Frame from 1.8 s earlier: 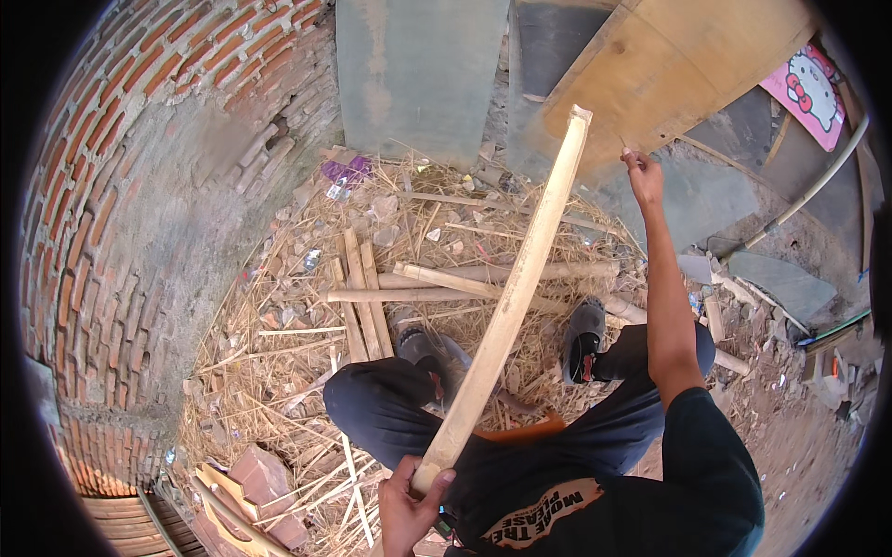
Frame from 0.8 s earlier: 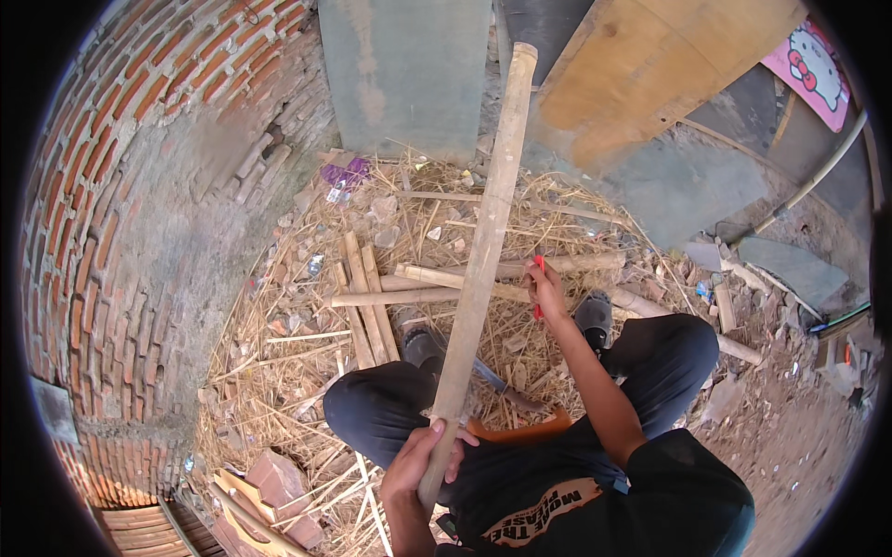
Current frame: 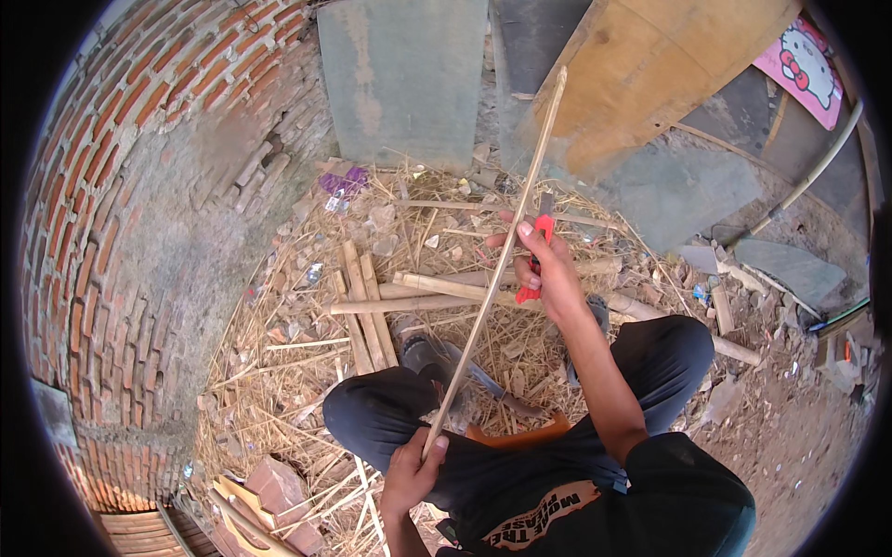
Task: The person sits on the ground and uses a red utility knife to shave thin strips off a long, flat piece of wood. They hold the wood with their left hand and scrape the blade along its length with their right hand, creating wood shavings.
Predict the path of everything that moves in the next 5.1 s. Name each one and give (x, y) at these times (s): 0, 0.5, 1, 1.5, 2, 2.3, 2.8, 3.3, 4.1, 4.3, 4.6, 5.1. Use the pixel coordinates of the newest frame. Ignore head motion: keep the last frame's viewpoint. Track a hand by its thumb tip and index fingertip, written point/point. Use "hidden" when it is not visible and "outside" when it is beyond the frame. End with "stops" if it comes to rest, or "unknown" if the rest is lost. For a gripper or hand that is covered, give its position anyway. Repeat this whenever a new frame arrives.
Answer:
long flat bamboo strip: (506, 253) (537, 262) (556, 211) (534, 212) (535, 212) (549, 208) (554, 206) (544, 206) (557, 216) (561, 228) (564, 239) (560, 273)
red utility knife: (538, 251) (586, 209) (609, 273) (538, 369) (557, 343) (548, 363) (525, 396) (522, 389) (578, 306) (596, 268) (618, 203) (636, 111)
left hand: (447, 441)/(444, 446) (466, 455)/(458, 439) (496, 405)/(493, 391) (501, 399)/(496, 382) (497, 395)/(498, 387) (496, 398)/(503, 395) (524, 428)/(514, 383) (530, 405)/(507, 372) (512, 417)/(490, 397) (512, 426)/(490, 410) (509, 442)/(491, 422) (492, 472)/(481, 467)
right hand: (524, 224)/(505, 215) (568, 191)/(542, 175) (622, 258)/(589, 261) (522, 384)/(527, 360) (535, 358)/(541, 333) (528, 381)/(532, 350) (513, 410)/(516, 382) (522, 399)/(516, 374) (561, 319)/(567, 294) (578, 281)/(583, 259) (602, 207)/(606, 192) (626, 108)/(627, 104)

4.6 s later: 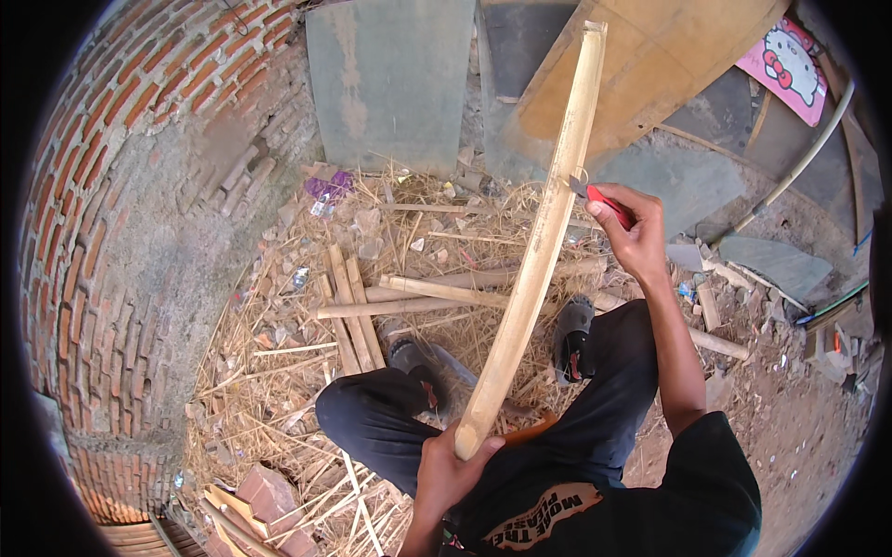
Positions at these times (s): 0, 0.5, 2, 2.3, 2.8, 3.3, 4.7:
long flat bamboo strip: (549, 237) (546, 271) (511, 201) (511, 202) (521, 206) (562, 217) (540, 205)
red utility knife: (602, 199) (619, 111) (502, 381) (501, 383) (511, 375) (579, 292) (518, 375)
left hand: (501, 439)/(482, 420) (486, 470)/(474, 466) (491, 391)/(484, 373) (489, 394)/(480, 376) (492, 398)/(480, 379) (512, 418)/(488, 399) (496, 387)/(477, 387)
right hand: (587, 203)/(590, 189) (609, 108)/(610, 104) (497, 394)/(495, 367) (498, 396)/(494, 368) (511, 374)/(512, 346) (563, 302)/(568, 286) (511, 390)/(511, 362)

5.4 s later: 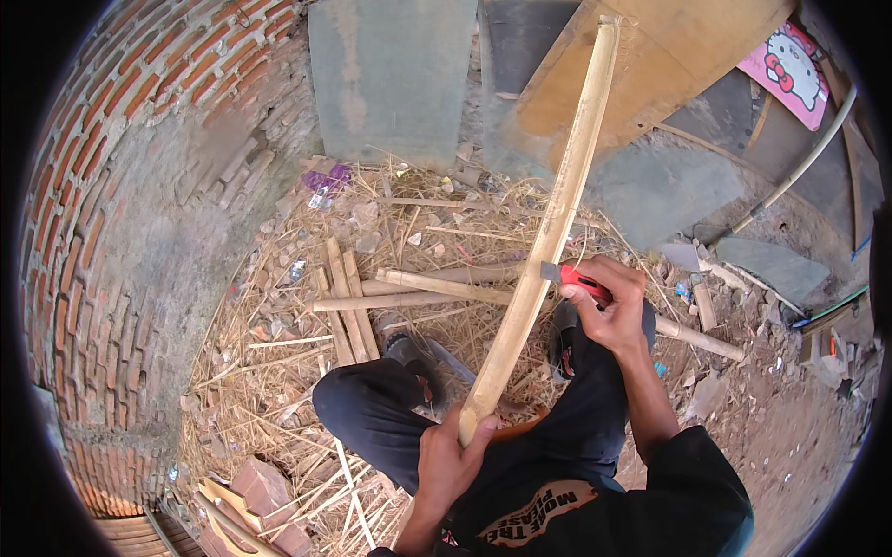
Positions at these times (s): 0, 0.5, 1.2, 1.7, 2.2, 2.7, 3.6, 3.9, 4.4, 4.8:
long flat bamboo strip: (555, 230) (559, 259) (537, 279) (500, 263) (520, 209) (521, 205) (544, 232) (550, 256) (532, 231) (530, 205)
red utility knife: (577, 280) (620, 167) (627, 150) (588, 197) (504, 359) (494, 373) (585, 231) (620, 152) (606, 201) (503, 366)
left hand: (492, 418)/(475, 406) (487, 442)/(470, 431) (473, 462)/(457, 448) (464, 430)/(459, 425) (492, 383)/(471, 380) (501, 378)/(465, 373) (475, 404)/(459, 410) (471, 432)/(458, 436) (481, 408)/(467, 411) (496, 382)/(489, 374)
right hand: (561, 289)/(566, 269) (611, 169)/(610, 161) (617, 129)/(602, 130) (578, 200)/(582, 185) (499, 374)/(497, 351) (493, 385)/(490, 359) (568, 237)/(572, 222) (609, 151)/(612, 148) (599, 199)/(591, 206) (496, 379)/(498, 356)

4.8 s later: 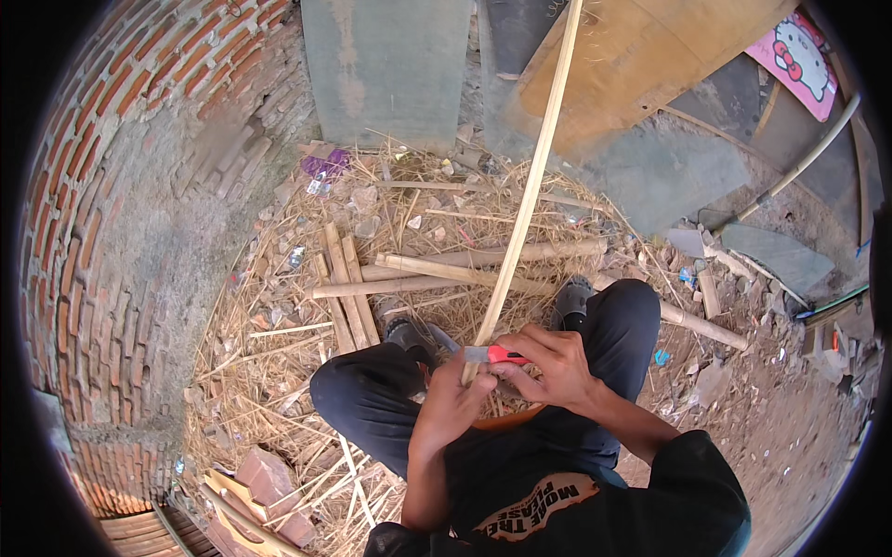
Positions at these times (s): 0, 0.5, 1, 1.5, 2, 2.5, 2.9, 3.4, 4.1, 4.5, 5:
long flat bamboo strip: (532, 188) (526, 188) (534, 187) (531, 194) (549, 206) (535, 217) (525, 226) (531, 253) (510, 256) (470, 267) (478, 273)
red utility knife: (503, 355) (499, 356) (507, 355) (504, 359) (570, 259) (584, 185) (589, 115) (613, 67) (625, 85) (600, 123) (596, 157)
left hand: (496, 372)/(489, 363) (501, 362)/(486, 359) (505, 369)/(479, 359) (503, 379)/(472, 371) (501, 404)/(471, 407) (493, 421)/(462, 417) (484, 434)/(456, 430) (472, 454)/(449, 452) (409, 455)/(403, 452) (362, 481)/(359, 465) (420, 411)/(372, 365)
right hand: (496, 369)/(498, 345) (501, 367)/(496, 344) (502, 364)/(501, 339) (498, 370)/(499, 344) (547, 275)/(554, 250) (563, 190)/(570, 173) (571, 119)/(576, 113) (601, 64)/(604, 64) (614, 87)/(612, 77) (584, 127)/(581, 100) (573, 162)/(578, 133)

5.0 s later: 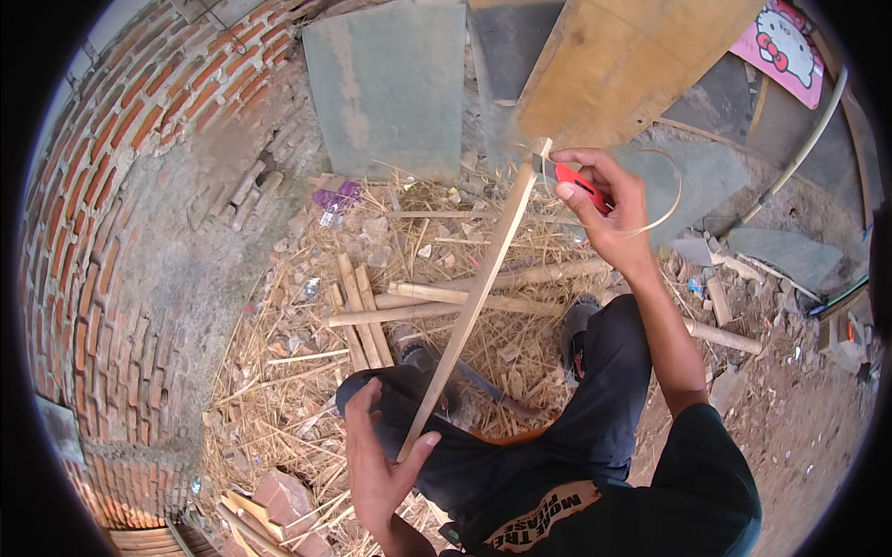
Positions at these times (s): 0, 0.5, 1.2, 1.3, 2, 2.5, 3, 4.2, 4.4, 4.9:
long flat bamboo strip: (475, 299) (521, 311) (431, 333) (437, 330) (475, 310) (502, 320) (497, 333) (491, 354) (494, 361) (490, 361)
red utility knife: (577, 181) (622, 134) (669, 266) (672, 280) (682, 353) (659, 241) (604, 221) (595, 223) (603, 224) (594, 224)
left hand: (426, 430)/(380, 388) (484, 429)/(473, 429) (415, 408)/(442, 418) (420, 402)/(444, 414) (442, 398)/(471, 414) (458, 402)/(484, 422) (461, 407)/(480, 421) (451, 421)/(468, 439) (451, 424)/(466, 444) (450, 427)/(465, 446)
right hand: (555, 188)/(558, 159) (612, 137)/(613, 134) (662, 321)/(667, 324) (670, 366)/(675, 362) (654, 332)/(659, 353) (638, 232)/(632, 199) (567, 224)/(568, 226) (569, 248)/(570, 252) (583, 258)/(589, 261) (577, 258)/(577, 259)

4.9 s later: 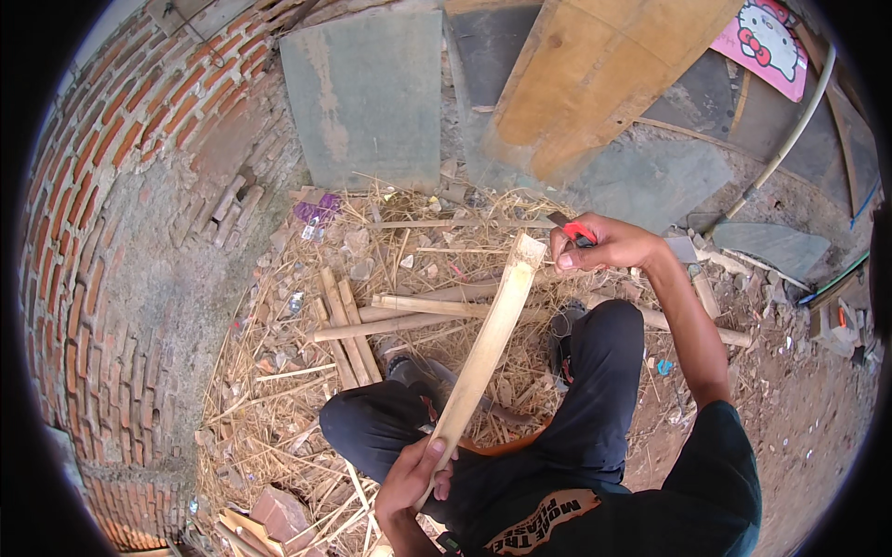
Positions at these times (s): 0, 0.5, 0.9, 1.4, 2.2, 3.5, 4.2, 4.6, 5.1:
long flat bamboo strip: (477, 372) (465, 368) (462, 378) (462, 384) (401, 381) (487, 352) (501, 307) (505, 291) (508, 300)
red utility knife: (577, 231) (547, 251) (557, 253) (568, 235) (611, 196) (561, 269) (503, 376) (507, 365) (518, 345)
left hand: (439, 439)/(456, 457) (435, 432)/(450, 450) (428, 442)/(443, 461) (422, 449)/(436, 466) (381, 445)/(405, 462) (443, 426)/(469, 451) (460, 402)/(484, 425) (464, 399)/(482, 421) (467, 405)/(483, 429)
right hand: (561, 267)/(561, 267) (529, 258)/(535, 256) (536, 268)/(530, 269) (544, 264)/(535, 265) (598, 211)/(607, 189) (526, 277)/(515, 287) (498, 392)/(502, 365) (501, 379)/(509, 358) (510, 357)/(516, 336)

